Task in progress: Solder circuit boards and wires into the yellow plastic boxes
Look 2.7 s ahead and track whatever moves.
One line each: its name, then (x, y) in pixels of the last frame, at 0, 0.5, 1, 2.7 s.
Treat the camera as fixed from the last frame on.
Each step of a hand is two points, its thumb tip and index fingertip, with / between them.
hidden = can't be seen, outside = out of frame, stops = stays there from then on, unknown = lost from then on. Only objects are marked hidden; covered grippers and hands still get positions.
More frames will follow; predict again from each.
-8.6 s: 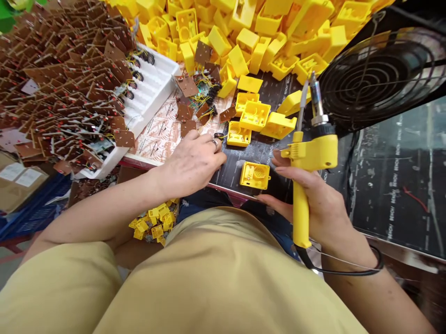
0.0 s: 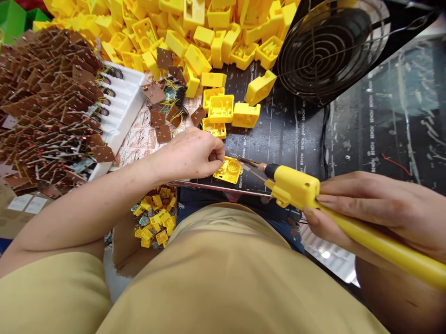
yellow soldering gun: (301, 190) (321, 173) (347, 151) hidden
left hand: (215, 161)/(217, 166) (220, 160)/(219, 162) (222, 177)/(220, 162) (220, 160)/(218, 161)

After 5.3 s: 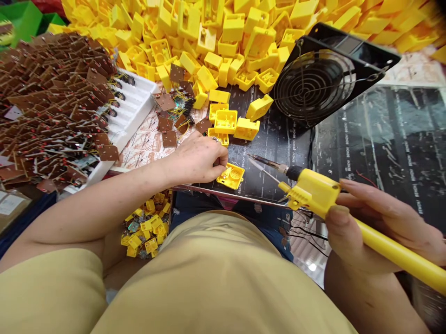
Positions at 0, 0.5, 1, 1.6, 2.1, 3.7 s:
yellow soldering gun: hidden (357, 185) (366, 198) (353, 214) (362, 220) (355, 165)
yellow plastic box: (231, 176) (230, 176) (231, 179) (231, 179) (231, 179) (205, 194)
left hand: (220, 166)/(219, 169) (220, 166)/(218, 170) (256, 164)/(249, 168) (286, 156)/(274, 183) (283, 155)/(276, 187) (204, 204)/(218, 181)

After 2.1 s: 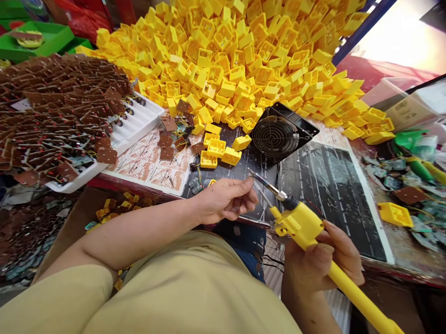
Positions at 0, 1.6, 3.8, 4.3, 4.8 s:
yellow soldering gun: (307, 228) (300, 188) hidden hidden (229, 171)
yellow plastic box: (212, 183) (195, 202) hidden hidden hidden
left hand: (257, 176)/(252, 199) (194, 211)/(208, 193) unknown
right hand: (322, 244)/(322, 226) (269, 202)/(277, 194) unknown

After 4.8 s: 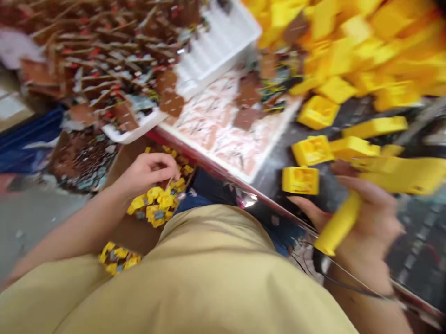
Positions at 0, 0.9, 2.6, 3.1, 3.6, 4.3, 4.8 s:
yellow soldering gun: (380, 181) (382, 173) hidden (397, 271) (387, 271) (427, 282) outside
yellow plastic box: (300, 181) (326, 182) (300, 186) stops
left hand: (179, 168)/(178, 175) (302, 170)/(298, 172) (290, 179)/(283, 179) (296, 171)/(290, 173) (292, 177)/(285, 179) (287, 178)/(279, 178) (297, 179)/(284, 179)
right hand: (293, 199)/(347, 174) (313, 195)/(345, 183) unknown

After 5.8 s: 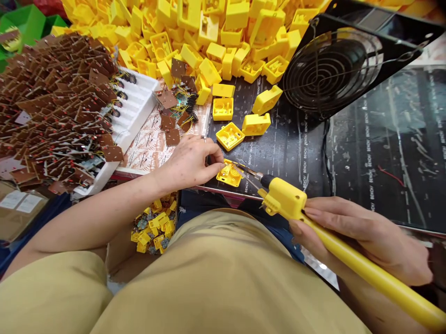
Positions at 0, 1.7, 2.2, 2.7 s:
yellow soldering gun: hidden (305, 148) (243, 132) (238, 146)
yellow plastic box: (230, 173) (232, 173) (195, 202) hidden
yellow plastic box: (230, 136) (230, 136) (225, 138) (222, 162)
left hand: (221, 164)/(217, 167) (220, 167)/(219, 159) (191, 211)/(198, 187) (184, 112)/(185, 116)

